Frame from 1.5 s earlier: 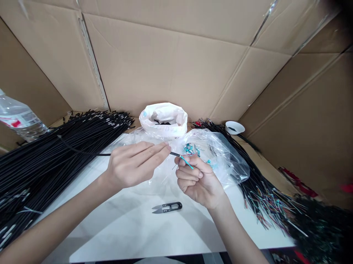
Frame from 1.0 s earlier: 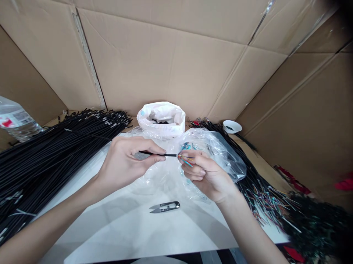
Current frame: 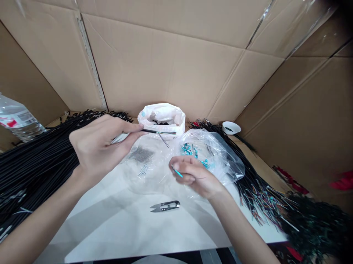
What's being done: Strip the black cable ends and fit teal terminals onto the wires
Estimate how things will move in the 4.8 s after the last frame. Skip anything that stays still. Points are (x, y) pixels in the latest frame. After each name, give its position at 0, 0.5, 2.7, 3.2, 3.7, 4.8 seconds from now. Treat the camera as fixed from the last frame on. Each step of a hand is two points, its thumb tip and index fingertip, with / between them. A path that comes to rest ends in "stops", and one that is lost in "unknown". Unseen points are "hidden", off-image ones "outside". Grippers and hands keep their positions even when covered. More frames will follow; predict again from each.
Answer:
black cable: (113, 132) (98, 123) (56, 139) (58, 138) (15, 154) (31, 146)
left hand: (144, 129)/(143, 131) (147, 132)/(149, 134) unknown
right hand: (174, 166)/(179, 172) (208, 156)/(208, 161) (116, 123)/(122, 127) (119, 129)/(124, 134) (112, 134)/(107, 134) (105, 141)/(106, 144)

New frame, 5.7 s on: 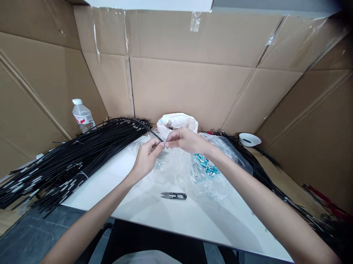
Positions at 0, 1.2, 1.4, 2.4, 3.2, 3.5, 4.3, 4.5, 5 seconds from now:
black cable: (120, 121) (117, 126) (117, 127) (117, 128) (117, 132) (114, 132) (111, 126) (111, 121) (117, 115)
black thread snips: (174, 196) (174, 196) (174, 196) (174, 196) (174, 196) (174, 196) (176, 184) (178, 160) (170, 161)
left hand: (165, 143)/(162, 150) (157, 135)/(157, 140) (158, 136)/(157, 140) (157, 139)/(158, 142) (156, 130)/(155, 138) (153, 133)/(153, 134) (157, 133)/(151, 136) (161, 138)/(153, 140) (163, 138)/(157, 139)
right hand: (163, 145)/(167, 149) (158, 137)/(158, 139) (159, 137)/(159, 139) (163, 136)/(164, 138) (164, 137)/(164, 142) (166, 140)/(165, 140) (177, 186)/(179, 187) (175, 162)/(171, 164) (168, 154)/(165, 161)

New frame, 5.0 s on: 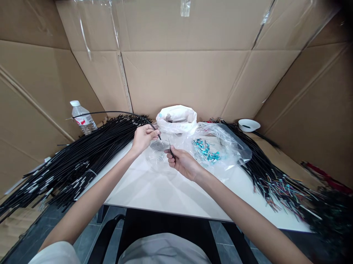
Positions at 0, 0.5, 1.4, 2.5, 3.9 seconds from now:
black thread snips: (172, 152) (168, 152) (169, 147) (167, 146) (165, 144)
right hand: (170, 145)/(167, 152) (165, 147)/(164, 151) (165, 141)/(165, 149) (164, 141)/(163, 145) (165, 141)/(166, 144)

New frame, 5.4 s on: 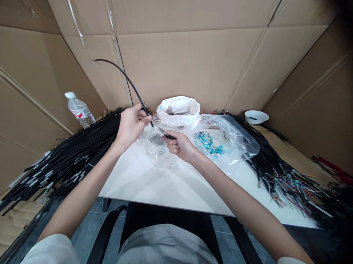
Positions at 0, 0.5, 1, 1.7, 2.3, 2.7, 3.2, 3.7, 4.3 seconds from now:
black cable: (129, 79) (139, 95) (129, 99) (137, 92) (143, 103) (142, 95) (151, 92) (158, 100) (157, 100)
black thread snips: (167, 135) (169, 140) (172, 130) (167, 125) (169, 121) (168, 137) stops
left hand: (152, 119)/(149, 111) (157, 120)/(153, 111) (159, 119)/(154, 115) (160, 127)/(158, 120) (160, 127)/(156, 116) (160, 124)/(156, 114) (162, 125)/(160, 122) stops
right hand: (165, 131)/(165, 138) (167, 136)/(167, 144) (161, 134)/(162, 133) (160, 133)/(168, 133) (162, 123)/(168, 128) (167, 134)/(167, 143) (163, 135)/(166, 138) stops

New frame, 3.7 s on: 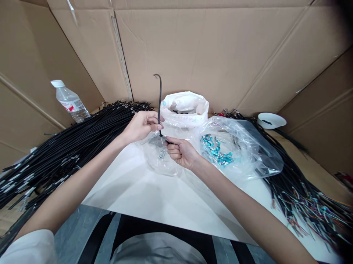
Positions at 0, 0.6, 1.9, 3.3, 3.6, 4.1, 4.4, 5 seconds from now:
black cable: (161, 95) (159, 96) (156, 96) (161, 96) (165, 99) (182, 96) (181, 97) (193, 99)
left hand: (163, 129)/(163, 124) (165, 129)/(164, 125) (166, 129)/(163, 124) (164, 129)/(164, 124) (165, 131)/(166, 125) (166, 132)/(168, 129) (167, 131)/(168, 129) (169, 132)/(169, 132)

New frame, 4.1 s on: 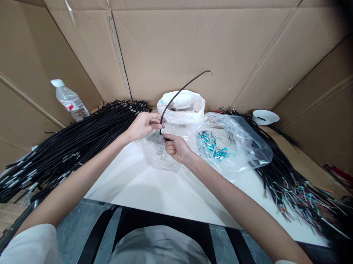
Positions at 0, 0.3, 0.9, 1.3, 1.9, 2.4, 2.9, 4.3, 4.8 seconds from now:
black cable: (178, 93) (177, 94) (188, 96) (192, 93) (189, 92) (185, 84) (182, 83) (183, 79) (177, 79)

